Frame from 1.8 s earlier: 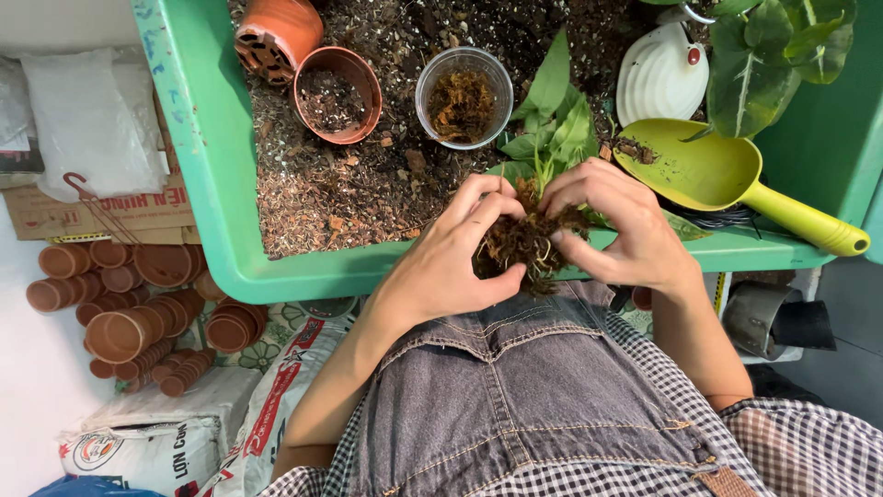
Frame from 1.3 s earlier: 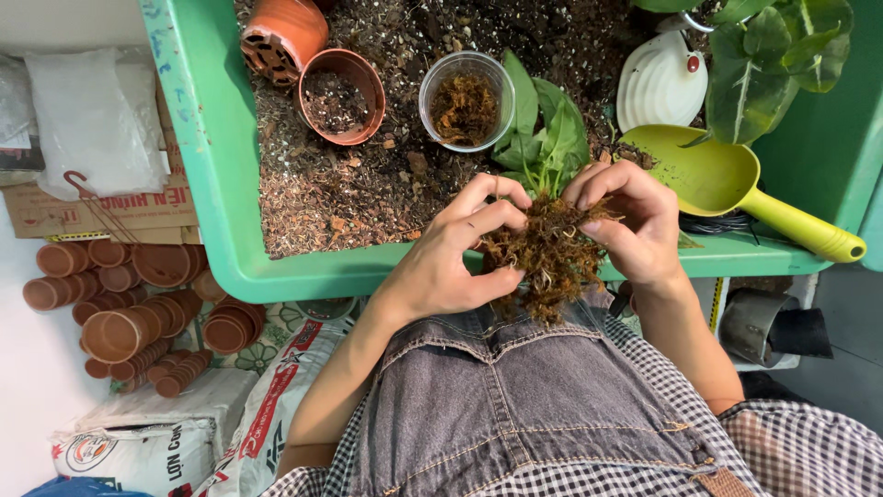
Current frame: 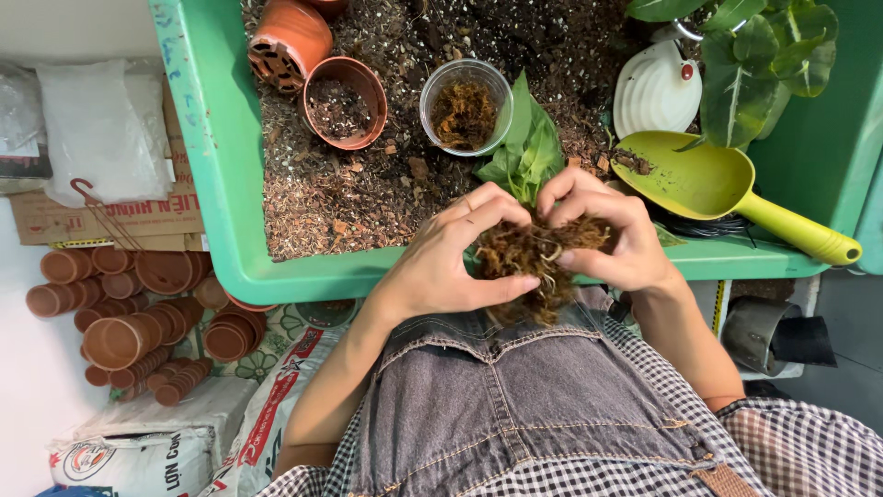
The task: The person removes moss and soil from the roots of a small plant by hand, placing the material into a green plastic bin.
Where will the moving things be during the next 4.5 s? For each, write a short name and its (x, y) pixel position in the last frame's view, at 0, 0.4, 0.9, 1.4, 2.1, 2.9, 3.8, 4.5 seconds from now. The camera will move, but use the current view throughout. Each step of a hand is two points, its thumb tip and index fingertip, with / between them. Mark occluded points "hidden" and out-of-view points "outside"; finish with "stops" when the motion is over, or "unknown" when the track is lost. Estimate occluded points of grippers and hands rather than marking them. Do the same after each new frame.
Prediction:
small leafy plant with mossy roots: (533, 240) (531, 252) (525, 224) (526, 209) (530, 217) (529, 210) stops
left hand: (524, 287)/(519, 232) (513, 295)/(521, 249) (505, 259)/(505, 224) (515, 255)/(507, 216) (503, 254)/(492, 230) (503, 248)/(501, 218) (504, 259)/(493, 238) (501, 262)/(505, 227)
right hand: (567, 263)/(558, 236) (589, 256)/(562, 244) (628, 201)/(621, 173) (551, 237)/(564, 210) (571, 234)/(583, 221) (554, 219)/(550, 192) (553, 217)/(562, 200) (577, 222)/(575, 213)

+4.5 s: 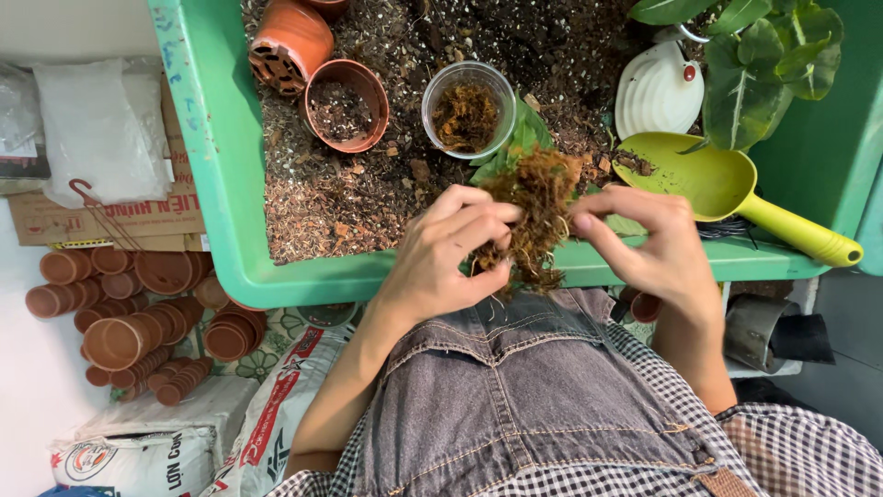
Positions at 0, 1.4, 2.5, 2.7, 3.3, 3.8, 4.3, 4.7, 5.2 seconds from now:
small leafy plant with mossy roots: (533, 207) (520, 220) (519, 229) stops
left hand: (506, 262)/(511, 227) (513, 260)/(494, 217) (495, 256)/(490, 231) (491, 255)/(483, 231) (482, 246)/(473, 224) (487, 269)/(486, 244) (481, 245)/(464, 235) (504, 261)/(505, 235) (493, 247)/(489, 227)
right hand: (582, 222)/(580, 213) (544, 246)/(541, 221) (548, 250)/(555, 234) (550, 251)/(560, 234) (564, 247)/(576, 237) (530, 257)/(540, 238) (558, 238)/(569, 228) (530, 261)/(535, 231) (557, 228)/(567, 212)

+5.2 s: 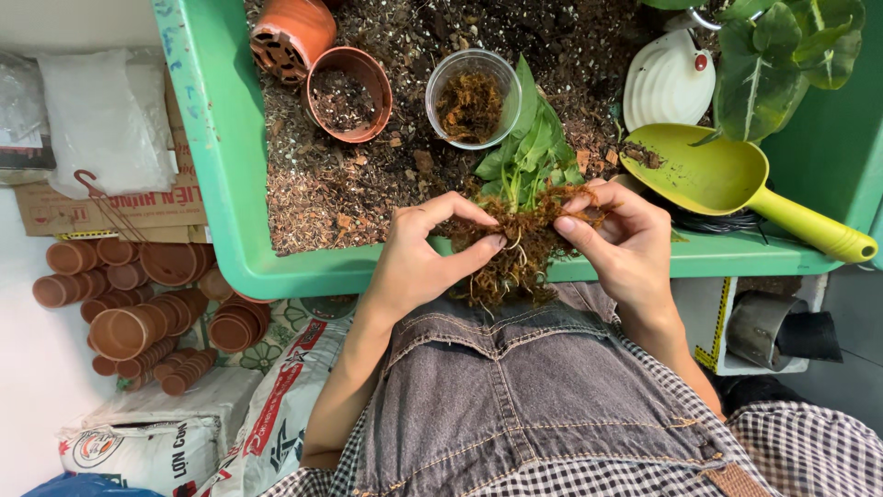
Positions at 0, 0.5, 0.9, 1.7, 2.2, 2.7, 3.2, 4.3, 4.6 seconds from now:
small leafy plant with mossy roots: (521, 224) (498, 219) (497, 224) (501, 216) (499, 226) (502, 216) (490, 206) (476, 205) (493, 202)
brown moss clump: (582, 211) (626, 169) (472, 97) hidden hidden hidden hidden hidden hidden
left hand: (496, 241)/(492, 222) (457, 229)/(450, 213) (458, 247)/(456, 228) (473, 218)/(464, 201) (491, 222)/(487, 206) (473, 205)/(467, 195) (444, 181)/(431, 171) (433, 181)/(420, 171) (445, 183)/(435, 164)
right hand: (561, 223)/(571, 206) (630, 181)/(642, 166) (522, 121)/(534, 64) (535, 220)/(537, 206) (509, 229)/(513, 214) (545, 219)/(546, 206) (551, 222)/(551, 213) (505, 218)/(502, 195) (534, 212)/(537, 192)

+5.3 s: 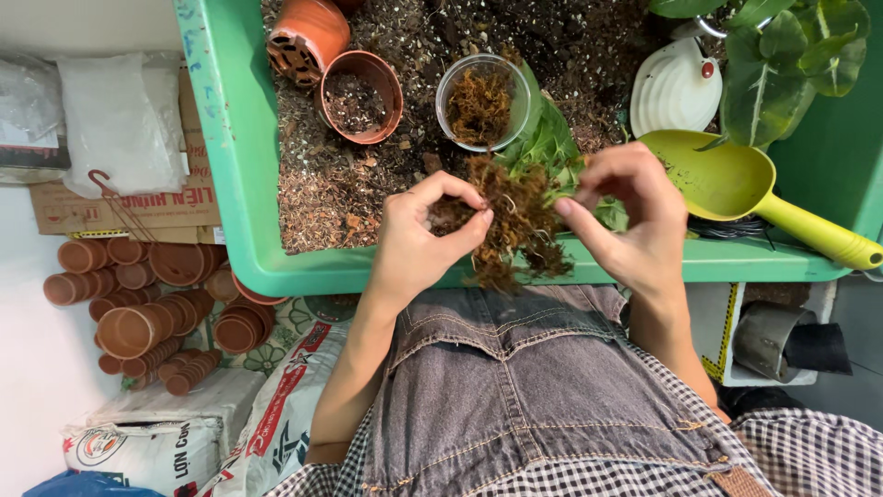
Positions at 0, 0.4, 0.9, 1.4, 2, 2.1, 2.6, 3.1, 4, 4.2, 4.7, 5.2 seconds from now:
small leafy plant with mossy roots: (516, 210) (511, 215) (516, 215) (507, 208) (519, 218) (522, 218) (539, 213) (564, 203) (560, 213) (578, 200) (572, 202) (553, 226)
left hand: (486, 217)/(481, 207) (493, 229)/(481, 215) (476, 206)/(462, 198) (461, 207)/(444, 198) (491, 226)/(478, 204) (494, 231)/(485, 205) (482, 212)/(480, 198) (427, 115)/(421, 99) (555, 220)/(543, 210) (522, 199)/(506, 193) (490, 136)/(492, 103) (564, 227)/(565, 204)
right hand: (557, 210)/(576, 186) (531, 238)/(539, 225) (554, 241)/(562, 230) (584, 221)/(591, 211) (542, 222)/(552, 203) (550, 224)/(557, 206) (584, 227)/(598, 212) (626, 209)/(638, 200) (604, 208)/(613, 199) (645, 192)/(655, 187) (632, 196)/(645, 185) (590, 213)/(597, 205)

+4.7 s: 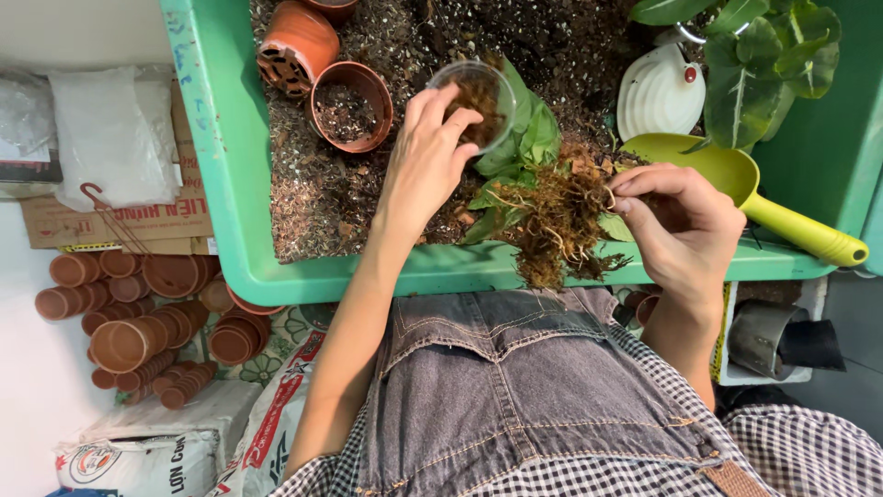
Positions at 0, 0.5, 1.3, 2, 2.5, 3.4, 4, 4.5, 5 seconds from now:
small leafy plant with mossy roots: (559, 204) (541, 228) (540, 227) (534, 224) (537, 228) (534, 227) (498, 226) (501, 234) (490, 231)
brown moss strand: hidden hidden hidden hidden hidden (628, 164) (699, 134) (475, 104) hidden
left hand: (478, 141)/(478, 109) (550, 228)/(551, 206) (556, 266)/(525, 212) (535, 267)/(525, 229) (540, 279)/(524, 247) (500, 277)/(485, 262) (467, 262)/(450, 248) (472, 264)/(457, 252) (468, 267)/(457, 250)
right hand: (617, 198)/(629, 186) (576, 215)/(583, 206) (565, 208)/(581, 187) (565, 208)/(577, 189) (582, 205)/(596, 192) (657, 137)/(670, 133) (738, 98)/(743, 97) (491, 77)/(488, 57) (530, 223)/(502, 208)

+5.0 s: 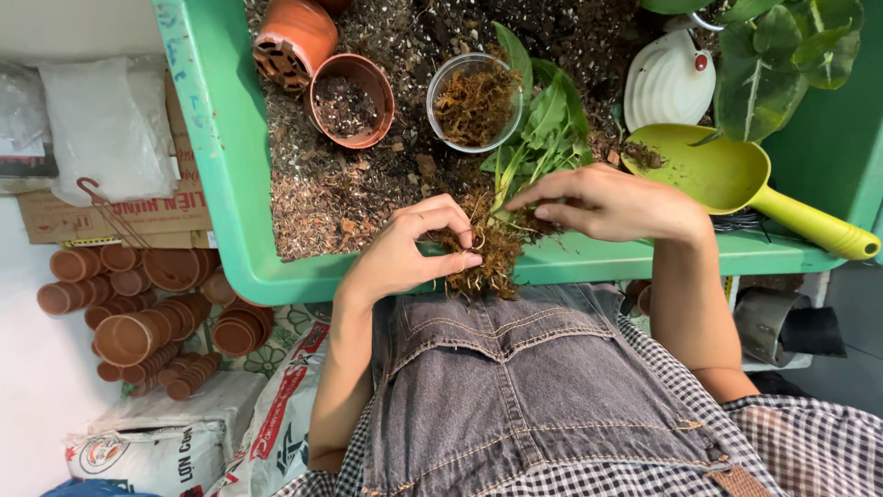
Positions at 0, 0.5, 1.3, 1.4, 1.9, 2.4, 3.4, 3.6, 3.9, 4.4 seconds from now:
small leafy plant with mossy roots: (497, 228) (497, 228) (480, 219) (480, 215) (490, 223) (524, 206) (567, 198) (569, 191) (568, 182) (561, 184)
brown moss tuft: hidden hidden hidden hidden hidden hidden (399, 151) (415, 88) hidden hidden
left hand: (475, 264)/(463, 248) (467, 266)/(457, 248) (450, 231)/(437, 221) (450, 219)/(441, 212) (472, 197)/(466, 197) (463, 198)/(476, 180) (360, 113)/(359, 104) (394, 93)/(399, 83) (497, 127)/(507, 97) (546, 203)/(541, 158)
right hand: (539, 219)/(509, 203) (554, 263)/(527, 223) (600, 181)/(593, 171) (606, 131)/(605, 117) (518, 251)/(501, 213) (562, 227)/(542, 184) (610, 209)/(614, 192) (612, 198)/(618, 182) (608, 187)/(607, 159) (578, 183)/(578, 161)

